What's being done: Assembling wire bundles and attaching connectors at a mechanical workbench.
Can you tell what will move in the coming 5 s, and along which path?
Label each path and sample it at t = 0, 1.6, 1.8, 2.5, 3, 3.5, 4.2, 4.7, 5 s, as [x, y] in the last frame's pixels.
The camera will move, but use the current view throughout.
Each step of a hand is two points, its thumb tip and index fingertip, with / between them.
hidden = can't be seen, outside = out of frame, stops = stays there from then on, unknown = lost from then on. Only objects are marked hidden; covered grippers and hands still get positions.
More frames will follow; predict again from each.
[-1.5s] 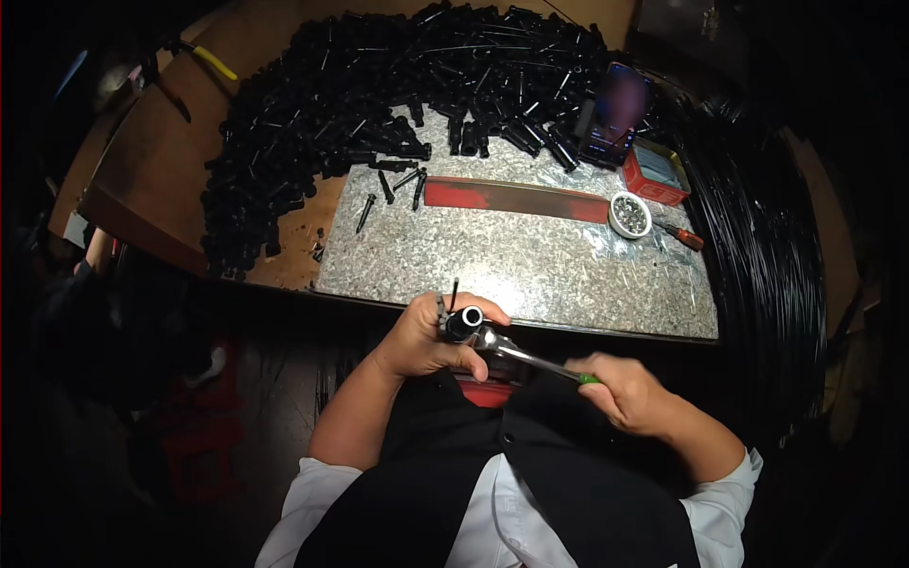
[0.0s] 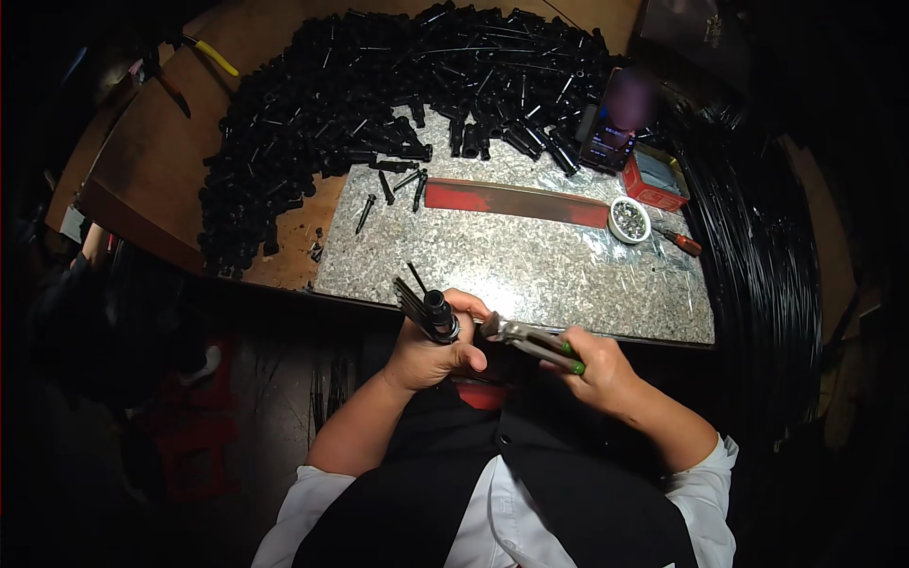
green-handled pincers: [534, 344] [626, 270] [605, 312] [553, 352] [558, 366] [549, 391] [464, 346] stops
bundle of black wire ribs: [432, 314] [468, 324] [467, 335] [469, 337] [476, 335] [453, 336] [374, 316] [394, 321] [408, 325]
left hand: [483, 368]/[480, 310] [517, 363]/[497, 295] [516, 374]/[501, 310] [520, 378]/[498, 312] [509, 364]/[500, 313] [494, 387]/[489, 309] [414, 363]/[437, 297] [436, 372]/[461, 324] [461, 383]/[466, 323]
right hand: [549, 365]/[562, 350] [543, 306]/[542, 307] [510, 331]/[516, 327] [506, 358]/[508, 345] [502, 357]/[504, 348] [483, 364]/[491, 351] [548, 377]/[521, 322] [552, 361]/[527, 314] [551, 356]/[531, 309]

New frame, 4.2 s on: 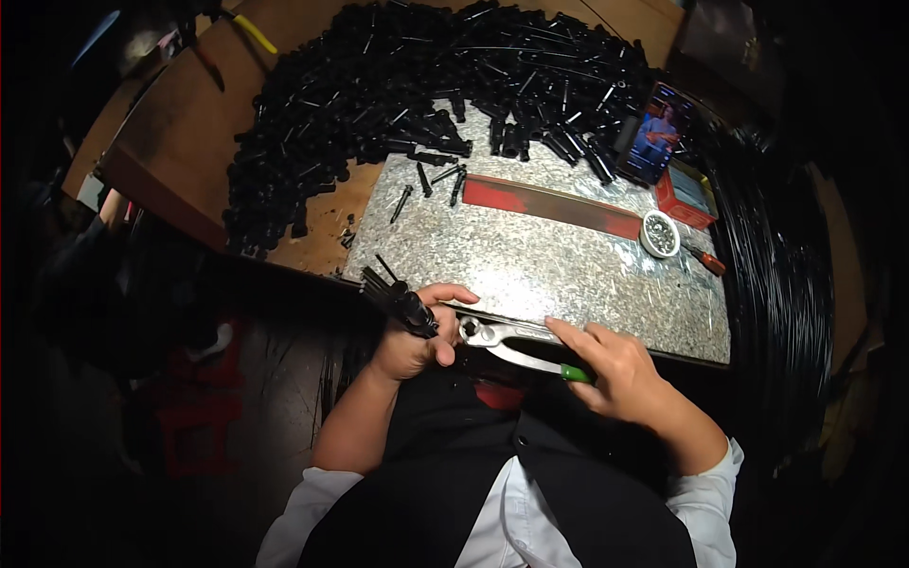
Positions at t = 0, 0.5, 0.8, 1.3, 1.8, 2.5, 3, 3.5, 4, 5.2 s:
green-handled pincers: [523, 346] [522, 349] [527, 350] [533, 350] [559, 368] [609, 309] [692, 328] stops
bundle of black wire ribs: [405, 308] [426, 315] [439, 320] [448, 316] [439, 333] [373, 284] [448, 325] [667, 328] [514, 319] [573, 319]
left hand: [445, 359]/[468, 294] [468, 369]/[491, 323] [490, 382]/[497, 322] [501, 373]/[498, 318] [487, 388]/[496, 338] [434, 299]/[424, 298] [282, 233]/[319, 276] [494, 361]/[511, 372] [545, 258]/[525, 215] [599, 257]/[585, 261]
right hand: [571, 381]/[552, 325] [576, 366]/[559, 317] [576, 361]/[563, 313] [584, 361]/[569, 316] [605, 378]/[577, 340] [587, 349]/[598, 291] [505, 423]/[491, 386] [603, 358]/[612, 353] [485, 393]/[510, 386] [587, 291]/[575, 287]

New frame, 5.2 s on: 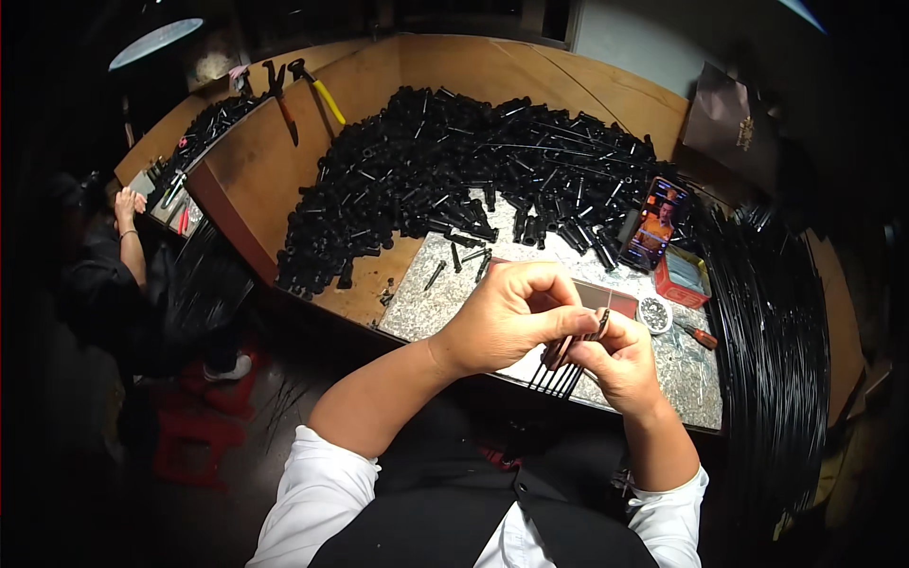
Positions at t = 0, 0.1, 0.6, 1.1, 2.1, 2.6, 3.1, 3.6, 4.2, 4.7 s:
bundle of black wire ribs: [562, 366] [562, 366] [566, 356] [575, 349] [563, 350] [566, 348] [565, 352] stops
black round connector cap: hidden hidden hidden hidden [559, 281] [566, 285] [573, 303] [565, 309] stops
left hand: [583, 319]/[573, 323] [582, 314]/[575, 316] [390, 235]/[378, 240] [421, 233]/[417, 221] [549, 296]/[561, 269] [558, 307]/[570, 276] [555, 315]/[567, 291] [549, 320]/[560, 298] stops
right hand: [575, 346]/[568, 346] [576, 337]/[569, 338] [581, 315]/[587, 324] [580, 317]/[579, 320] [570, 318]/[566, 321] [562, 323]/[557, 323] [557, 332]/[555, 336] [555, 334]/[551, 341] [548, 343]/[536, 326] [545, 345]/[541, 335]

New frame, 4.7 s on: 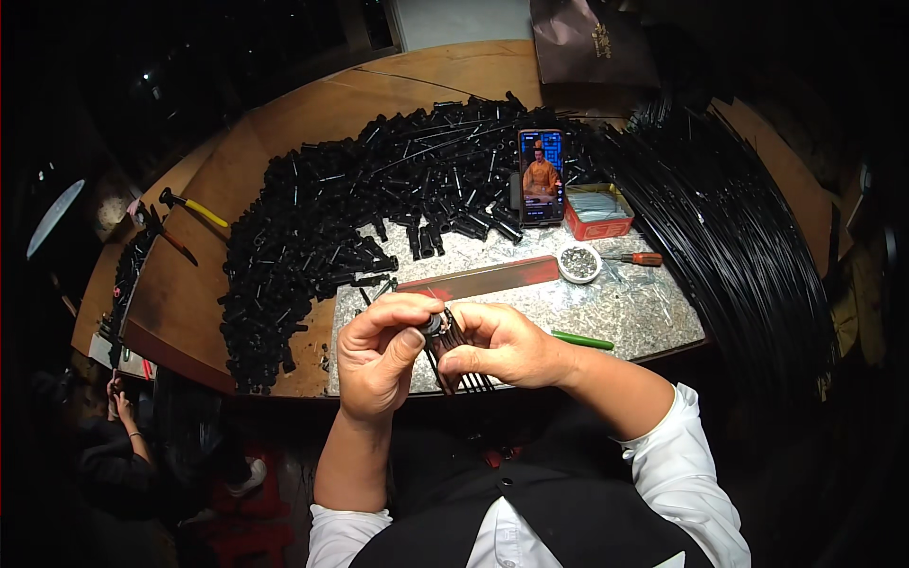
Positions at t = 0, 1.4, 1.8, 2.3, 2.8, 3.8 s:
green-handled pincers: [565, 338] [565, 338] [565, 338] [565, 338] [565, 338] [525, 339]
bundle of black wire ribs: [454, 364] [455, 354] [439, 368] [425, 370] [420, 369] [403, 384]
black round connector cap: [432, 324] [426, 313] [411, 337] [405, 360] [404, 361] [385, 372]
left hand: [422, 342]/[423, 317] [429, 340]/[414, 280] [424, 354]/[411, 322] [419, 371]/[409, 346] [422, 357]/[410, 344] [409, 364]/[406, 364]
right hand: [443, 361]/[439, 352] [430, 370]/[457, 353] [430, 368]/[444, 363] [423, 385]/[433, 379] [423, 379]/[433, 365] [534, 355]/[548, 335]

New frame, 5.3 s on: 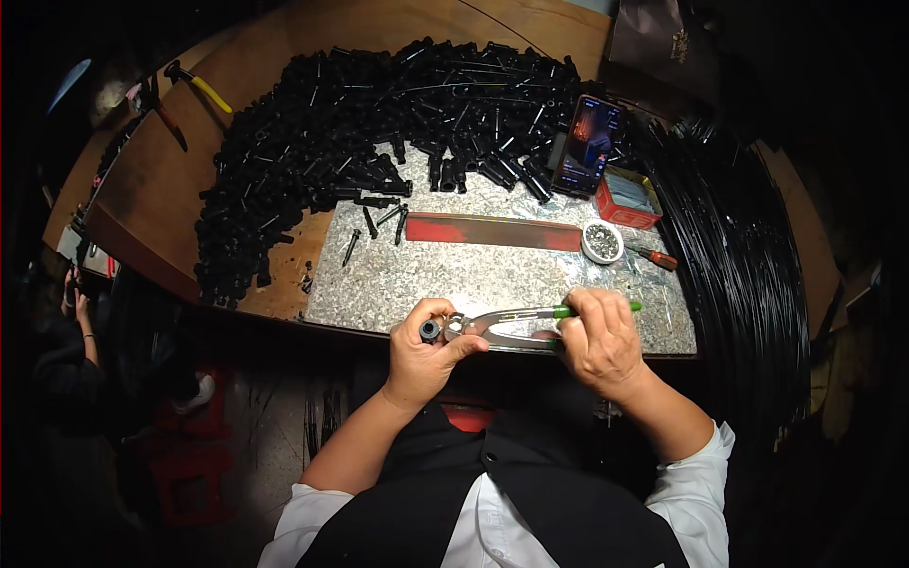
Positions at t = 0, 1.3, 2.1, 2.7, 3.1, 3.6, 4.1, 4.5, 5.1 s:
green-handled pincers: [528, 328] [509, 369] [498, 378] [592, 237] [575, 231] [584, 226] [547, 320] [525, 352] [527, 351]
bundle of black wire ribs: [438, 337] [443, 364] [436, 364] [421, 363] [427, 369] [431, 368] [458, 363] [462, 371] [458, 372]
black round connector cap: [429, 329] [435, 358] [430, 358] [418, 355] [425, 362] [429, 361] [457, 356] [461, 364] [457, 365]
left hand: [489, 342]/[456, 319] [473, 406]/[468, 352] [469, 399]/[466, 338] [469, 393]/[441, 314] [476, 396]/[443, 316] [482, 393]/[447, 316] [512, 402]/[467, 304] [514, 409]/[473, 310] [510, 410]/[469, 310]
right hand: [561, 331]/[570, 324] [551, 396]/[530, 349] [515, 409]/[524, 381] [616, 257]/[618, 251] [603, 243]/[599, 240] [605, 242]/[607, 237] [489, 350]/[489, 346] [478, 368]/[467, 353] [476, 364]/[472, 362]

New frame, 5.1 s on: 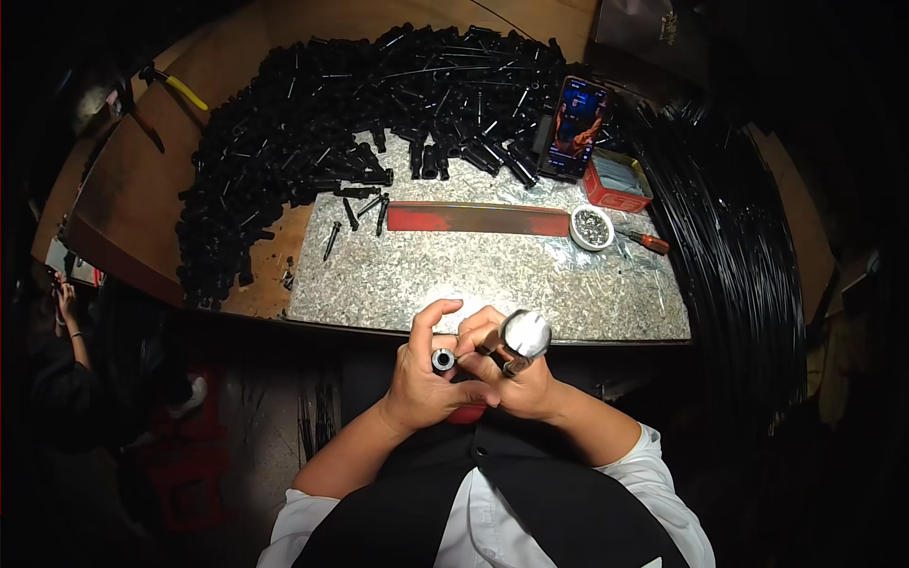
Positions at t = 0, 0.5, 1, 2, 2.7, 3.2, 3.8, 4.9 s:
green-handled pincers: [511, 349] [512, 363] [491, 382] [472, 358] [486, 355] [483, 359] [489, 363] [535, 285]
bundle of black wire ribs: [445, 366] [436, 366] [426, 366] [397, 352] [415, 353] [413, 356] [400, 354] hidden
black round connector cap: [443, 359] [432, 359] [422, 359] [386, 344] [405, 346] [406, 349] [393, 347] hidden
left hand: [499, 404]/[453, 302] [491, 390]/[440, 301] [486, 397]/[430, 301] [445, 383]/[412, 303] [471, 369]/[432, 313] [469, 371]/[438, 320] [462, 387]/[428, 316] unknown
right hand: [462, 358]/[459, 356] [451, 382]/[455, 354] [444, 369]/[448, 354] [526, 374]/[485, 325] [525, 364]/[495, 319] [532, 375]/[494, 329] [542, 374]/[500, 338] [528, 315]/[540, 263]

